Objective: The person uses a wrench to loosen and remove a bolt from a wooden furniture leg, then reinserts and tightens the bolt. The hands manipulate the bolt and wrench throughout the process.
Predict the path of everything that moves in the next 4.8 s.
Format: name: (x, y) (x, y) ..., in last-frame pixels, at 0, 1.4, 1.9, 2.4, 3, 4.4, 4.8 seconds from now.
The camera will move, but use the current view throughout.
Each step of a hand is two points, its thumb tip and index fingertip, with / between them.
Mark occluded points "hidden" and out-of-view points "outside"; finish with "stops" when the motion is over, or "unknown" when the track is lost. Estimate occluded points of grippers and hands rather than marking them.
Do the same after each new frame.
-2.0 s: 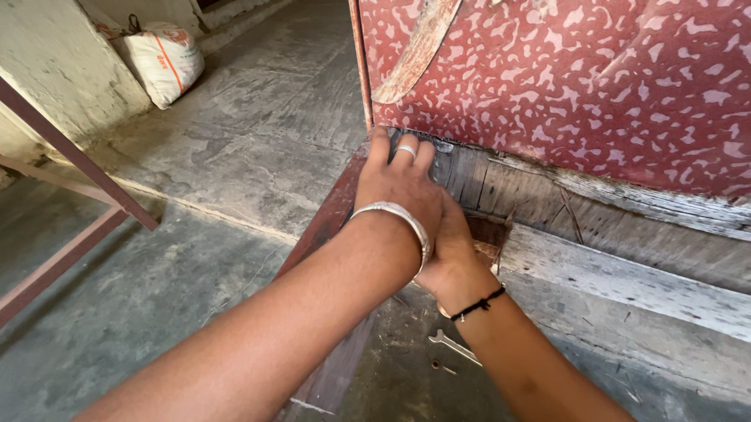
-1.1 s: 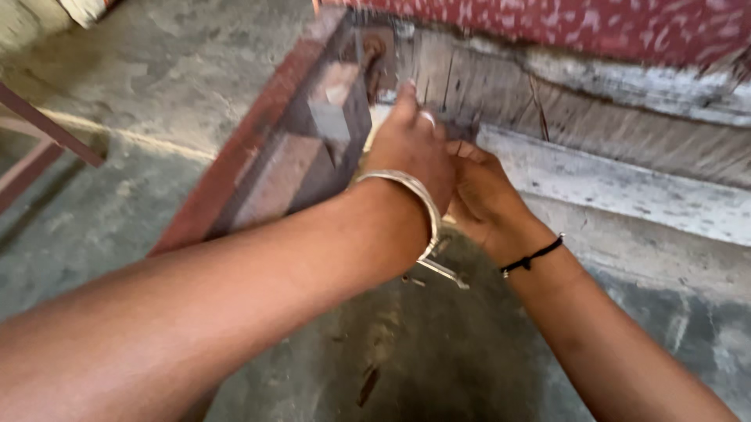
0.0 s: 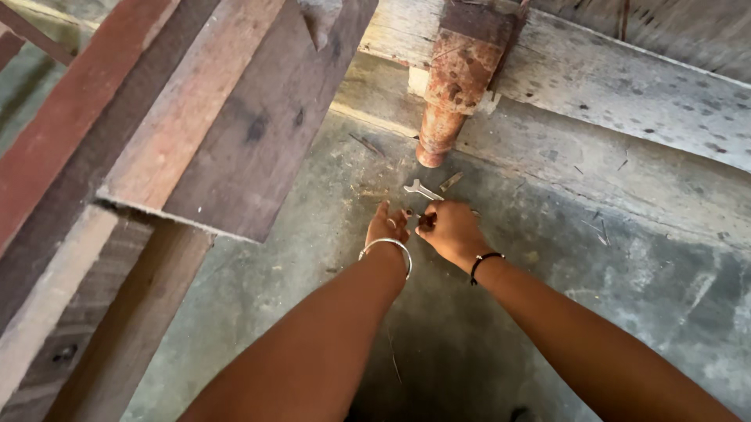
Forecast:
metal open-ended wrench: (434, 197) (434, 197) (434, 197) (443, 206) (448, 212) outside outside
left hand: (396, 267)/(407, 231) (389, 20)/outside outside (449, 190)/(473, 135) (414, 247)/(420, 208) outside outside
right hand: (420, 230)/(427, 224) outside outside (423, 161)/(422, 156) (450, 230)/(461, 216) (485, 11)/outside outside

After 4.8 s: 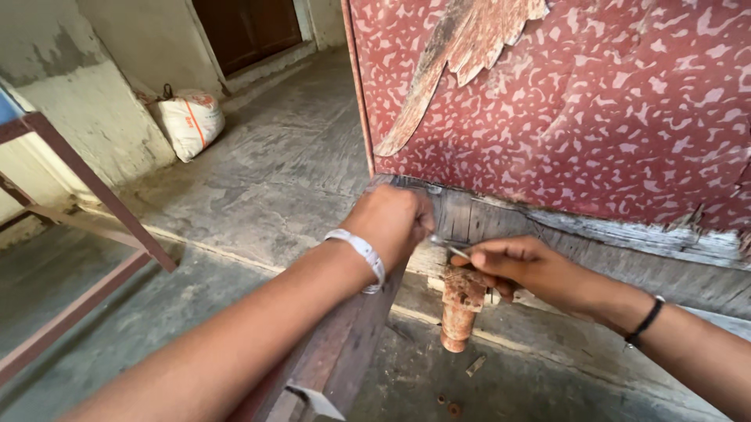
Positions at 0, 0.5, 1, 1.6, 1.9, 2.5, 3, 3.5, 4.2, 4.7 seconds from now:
metal open-ended wrench: (462, 253) (454, 244) (456, 236) (451, 228) (448, 229) (454, 216) (458, 226) (448, 238) (461, 228) (451, 219)
left hand: (420, 229)/(423, 225) (416, 252)/(407, 216) (411, 248)/(404, 212) (415, 250)/(412, 225) (414, 273)/(406, 235) (409, 275)/(406, 233) (419, 292)/(409, 231) stops
right hand: (474, 256)/(454, 269) (473, 263)/(452, 241) (474, 256)/(461, 234) (458, 241)/(454, 225) (452, 241)/(453, 236) (448, 221)/(465, 225) (463, 236)/(469, 227) (450, 250)/(456, 247) (463, 235)/(467, 229) (453, 227)/(466, 230)

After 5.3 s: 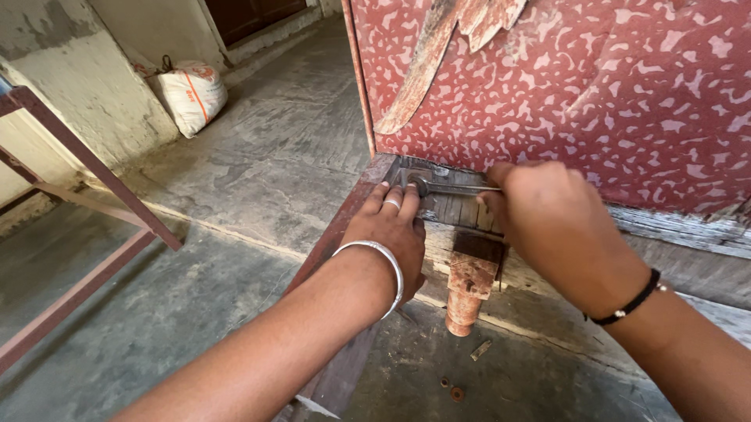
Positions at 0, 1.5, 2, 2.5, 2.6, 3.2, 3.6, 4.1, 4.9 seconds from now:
metal open-ended wrench: (472, 189) (472, 159) (468, 180) (461, 164) (463, 163) (440, 156) (446, 152) (441, 154) (412, 142)
left hand: (421, 278)/(409, 219) (428, 290)/(417, 235) (426, 289)/(415, 234) (427, 286)/(414, 224) (429, 288)/(412, 227) (429, 286)/(414, 232) stops
right hand: (492, 198)/(499, 189) (486, 138)/(487, 141) (487, 177)/(505, 173) (470, 150)/(492, 144) (471, 153)/(495, 148) (443, 135)/(452, 135) (444, 125)/(454, 134) (446, 130)/(451, 126) (413, 118)/(402, 104)

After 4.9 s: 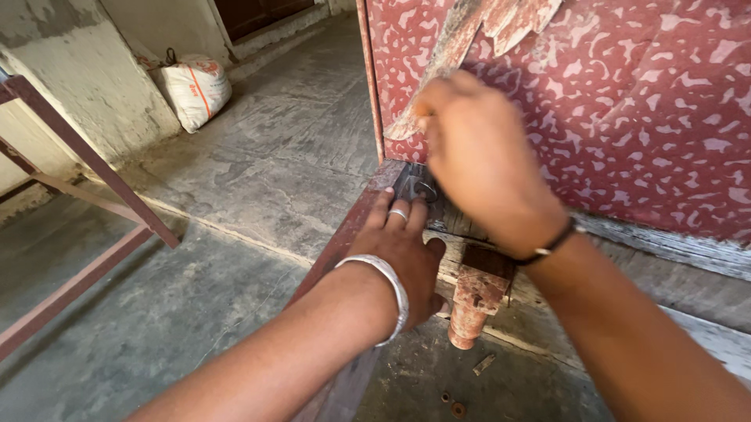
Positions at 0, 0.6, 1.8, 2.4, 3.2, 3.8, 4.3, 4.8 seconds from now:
metal open-ended wrench: (430, 150) (409, 141) (466, 160) (484, 182) (469, 156) (474, 159) (479, 161) (481, 174)
right hand: (431, 124)/(419, 109) (434, 105)/(419, 100) (474, 153)/(482, 118) (507, 175)/(539, 159) (475, 151)/(506, 112) (388, 143)/(362, 103) (491, 142)/(510, 117) (498, 165)/(521, 149)

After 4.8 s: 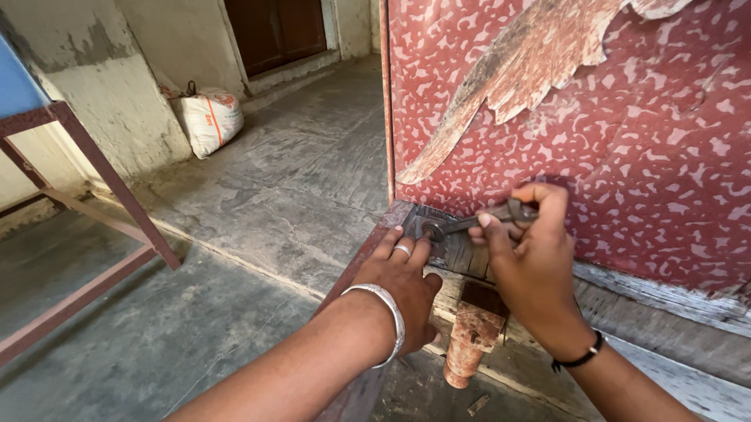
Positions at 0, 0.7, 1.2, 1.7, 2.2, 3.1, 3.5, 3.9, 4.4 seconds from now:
metal open-ended wrench: (476, 220) (398, 174) (472, 211) (485, 215) (481, 215) (410, 173) (473, 195) (475, 198) (446, 184)
right hand: (491, 214)/(511, 203) (403, 179)/(381, 145) (478, 199)/(490, 176) (496, 206)/(520, 190) (489, 207)/(508, 192) (410, 167)/(400, 146) (485, 177)/(479, 155) (493, 186)/(491, 166) (448, 165)/(445, 142)

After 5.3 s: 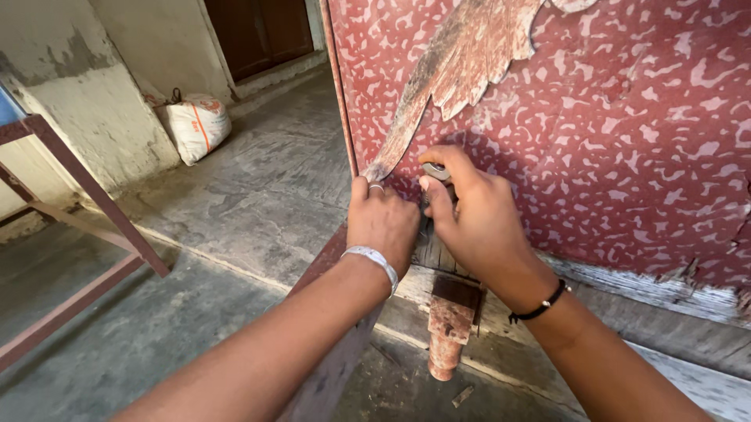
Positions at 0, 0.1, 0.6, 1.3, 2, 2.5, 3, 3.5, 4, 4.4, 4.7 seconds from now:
metal open-ended wrench: (429, 193) (428, 194) (438, 207) (415, 190) (398, 191) (384, 192) (456, 238) (451, 260) (445, 256) (445, 254) (427, 231)
left hand: (400, 222)/(397, 225) (403, 221)/(400, 226) (392, 273)/(373, 242) (386, 293)/(377, 244) (390, 284)/(380, 249) (388, 282)/(379, 248) (391, 280)/(377, 247) (391, 280)/(381, 235) stops
right hand: (427, 180)/(427, 155) (427, 182)/(427, 159) (443, 188)/(445, 169) (422, 171)/(420, 151) (361, 163)/(350, 151) (387, 188)/(377, 162) (485, 246)/(491, 238) (474, 271)/(476, 266) (460, 275)/(459, 261) (460, 270)/(470, 262) (439, 235)/(452, 223)

